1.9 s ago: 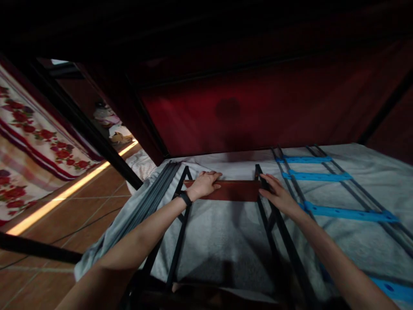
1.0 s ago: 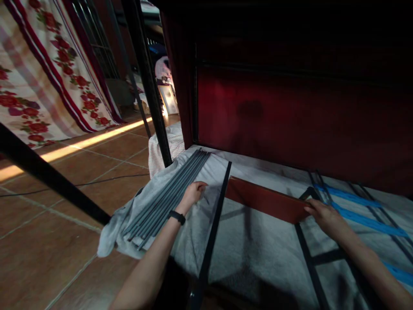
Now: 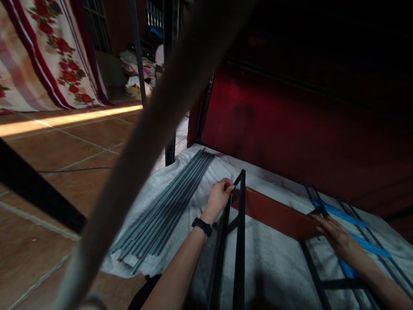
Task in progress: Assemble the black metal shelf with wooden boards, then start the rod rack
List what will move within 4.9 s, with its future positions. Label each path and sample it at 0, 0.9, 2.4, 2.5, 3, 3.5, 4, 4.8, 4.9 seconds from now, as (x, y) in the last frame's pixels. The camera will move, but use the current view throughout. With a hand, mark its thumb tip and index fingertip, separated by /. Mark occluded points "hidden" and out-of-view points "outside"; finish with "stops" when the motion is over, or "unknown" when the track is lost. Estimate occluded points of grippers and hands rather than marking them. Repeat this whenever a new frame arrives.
small silver screw: (232, 190) hidden (237, 184) (237, 184) (238, 184) (239, 184) (240, 184) hidden hidden
left hand: (233, 188)/(234, 189) (236, 184)/(236, 186) (233, 185)/(238, 186) (235, 185)/(239, 186) (237, 184)/(242, 185) (240, 184)/(241, 186) stops
right hand: (321, 232)/(313, 218) (283, 206)/(278, 200) (283, 206)/(277, 202) (283, 206)/(278, 202) (263, 199)/(257, 190) (247, 190)/(243, 188) stops

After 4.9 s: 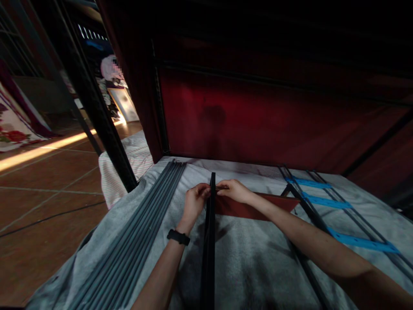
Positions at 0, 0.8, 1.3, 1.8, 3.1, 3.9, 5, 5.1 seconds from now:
left hand: (210, 190)/(211, 191) (209, 193)/(214, 183) (208, 188)/(210, 188) (210, 186)/(210, 187) (212, 189)/(209, 186) (210, 187)/(209, 185) (211, 187)/(209, 186) (210, 186)/(208, 189)

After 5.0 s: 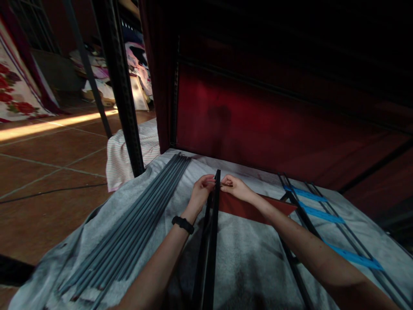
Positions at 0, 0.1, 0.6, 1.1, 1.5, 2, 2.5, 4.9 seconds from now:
black metal shelf with wooden board: (252, 208) (252, 208) (252, 209) (252, 209) (253, 209) (252, 209) (253, 208) (287, 207)
left hand: (217, 182)/(215, 180) (216, 181)/(213, 184) (218, 183)/(214, 187) (217, 183)/(215, 188) (216, 183)/(215, 186) (217, 184)/(215, 185) (211, 183)/(209, 181) (301, 203)/(300, 196)
right hand: (220, 189)/(223, 186) (220, 189)/(223, 186) (220, 189)/(223, 186) (220, 189)/(223, 186) (220, 189)/(223, 186) (222, 189)/(221, 187) (240, 193)/(233, 181) unknown

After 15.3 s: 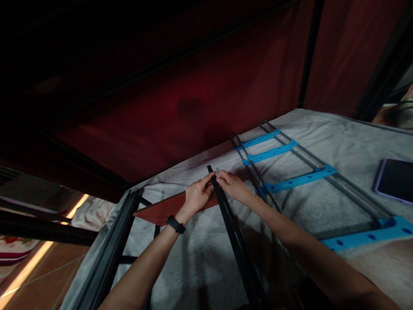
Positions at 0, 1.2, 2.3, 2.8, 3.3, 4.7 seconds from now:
left hand: (212, 187)/(213, 173) (212, 187)/(213, 173) (212, 186)/(213, 173) (212, 186)/(213, 173) (212, 187)/(213, 173) (118, 222)/(125, 222)

